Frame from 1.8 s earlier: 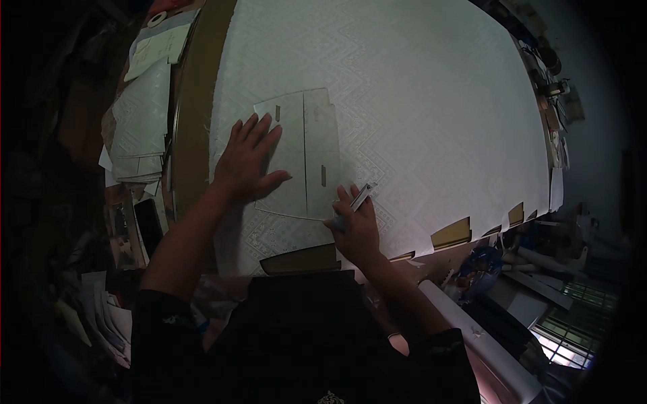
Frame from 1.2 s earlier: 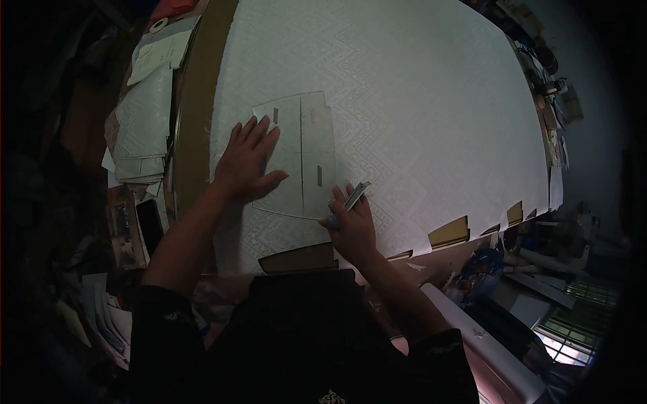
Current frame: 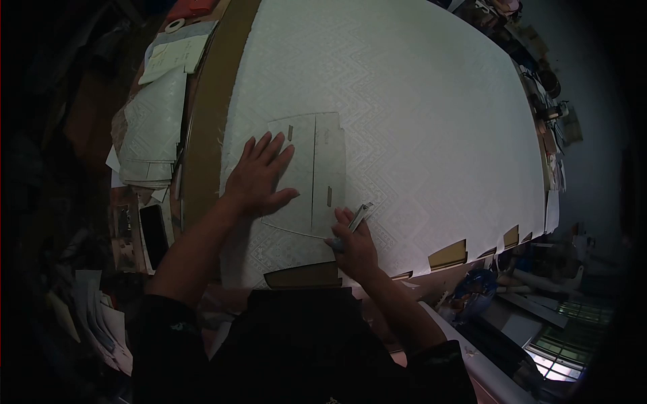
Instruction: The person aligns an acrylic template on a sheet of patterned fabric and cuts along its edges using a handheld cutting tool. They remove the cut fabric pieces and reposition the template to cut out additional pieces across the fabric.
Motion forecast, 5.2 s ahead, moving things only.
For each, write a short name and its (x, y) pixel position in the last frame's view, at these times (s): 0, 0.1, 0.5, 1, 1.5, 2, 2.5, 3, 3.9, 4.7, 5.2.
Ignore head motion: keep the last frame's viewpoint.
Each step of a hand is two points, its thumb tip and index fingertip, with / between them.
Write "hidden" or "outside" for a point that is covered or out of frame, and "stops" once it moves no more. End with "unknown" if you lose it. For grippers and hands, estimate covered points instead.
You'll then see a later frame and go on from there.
grey-handled cutting knife: (354, 223) (354, 224) (353, 224) (354, 223) (353, 223) (353, 222) (353, 224) (353, 225) (368, 252) (355, 245) (356, 252)
right hand: (329, 241)/(335, 229) (330, 241)/(336, 229) (329, 242)/(336, 227) (329, 242)/(336, 226) (329, 241)/(336, 228) (329, 240)/(336, 227) (328, 242)/(335, 229) (324, 246)/(334, 233) (363, 256)/(365, 249) (351, 251)/(350, 243) (261, 242)/(260, 236)

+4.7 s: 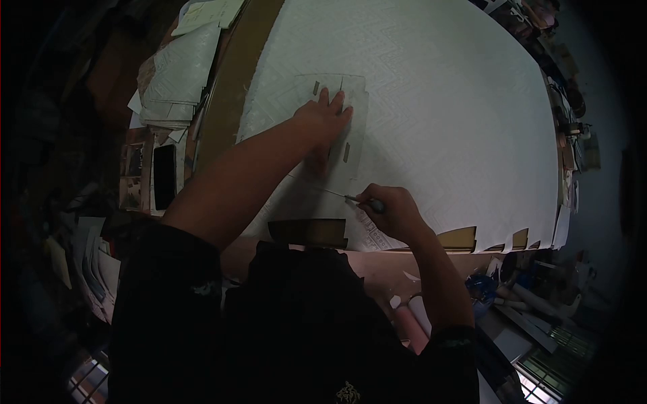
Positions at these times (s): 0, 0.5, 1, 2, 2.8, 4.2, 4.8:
grey-handled cutting knife: (366, 202) (366, 210) (366, 217) (356, 205) (384, 185) (372, 188) (380, 103)
right hand: (362, 208)/(362, 199) (271, 184)/(272, 179) (359, 217)/(363, 210) (349, 200)/(356, 200) (378, 190)/(380, 182) (367, 182)/(372, 184) (374, 99)/(380, 100)

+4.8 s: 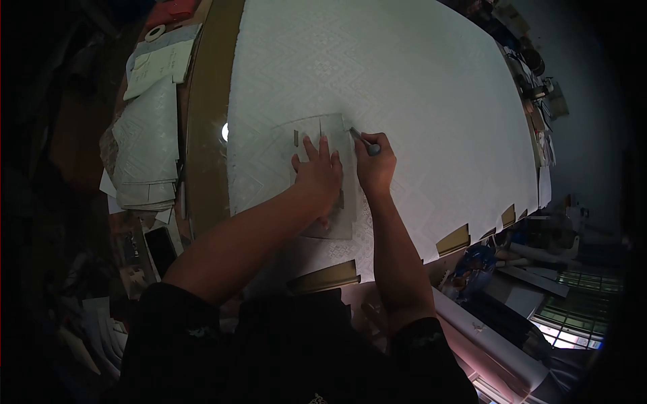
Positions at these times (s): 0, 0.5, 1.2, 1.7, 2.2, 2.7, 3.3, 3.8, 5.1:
grey-handled cutting knife: (365, 142) (372, 131) (370, 130) (359, 127) (360, 119) (317, 104) (278, 106) (256, 113) (415, 173)
left hand: (323, 225)/(333, 153) (322, 225)/(333, 154) (322, 221)/(334, 153) (323, 213)/(333, 151) (322, 217)/(332, 155) (331, 181)/(329, 156) (331, 183)/(330, 158) (333, 181)/(332, 158) (322, 223)/(325, 161)
right hand: (358, 140)/(364, 139) (370, 130)/(371, 126) (363, 138)/(364, 134) (353, 124)/(358, 123) (356, 117)/(360, 114) (319, 110)/(317, 106) (281, 112)/(274, 108) (268, 121)/(263, 120) (415, 178)/(414, 173)

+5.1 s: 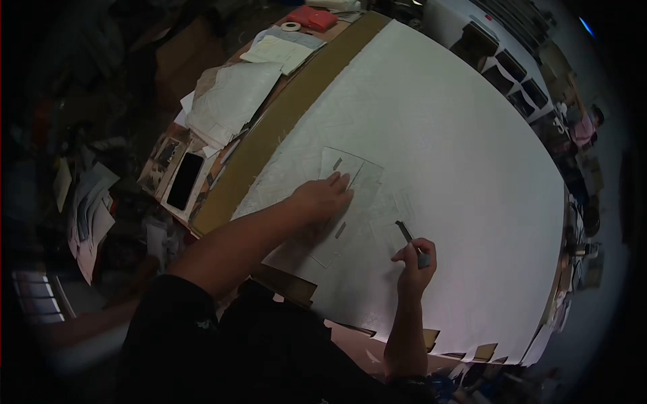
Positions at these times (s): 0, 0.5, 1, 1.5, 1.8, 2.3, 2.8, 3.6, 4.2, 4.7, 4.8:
clear acrylic template: (337, 204) (363, 232) (399, 266) (397, 266) (395, 266) (396, 262) (401, 267) (401, 268) (400, 265) stops
grey-handled cutting knife: (411, 242) (384, 285) (410, 301) (387, 293) (385, 292) (380, 290) (388, 290) (436, 315) (419, 314) stops
cut white patterned fabric piece: hidden hidden (329, 221) (334, 207) (296, 139) (238, 90) stops
left hand: (313, 236)/(347, 192) (342, 268)/(359, 230) (325, 240)/(315, 203) (333, 199)/(323, 186) (293, 124)/(292, 115) (256, 86)/(254, 69) (364, 238)/(375, 214) (381, 255)/(397, 234) (378, 256)/(395, 236) (377, 261)/(396, 235) (378, 263)/(396, 235)
right hand: (409, 247)/(411, 242) (364, 289)/(375, 281) (386, 301)/(399, 296) (364, 293)/(377, 284) (365, 292)/(382, 280) (362, 294)/(373, 286) (362, 292)/(376, 287) (416, 319)/(426, 313) (387, 317)/(406, 313) stops

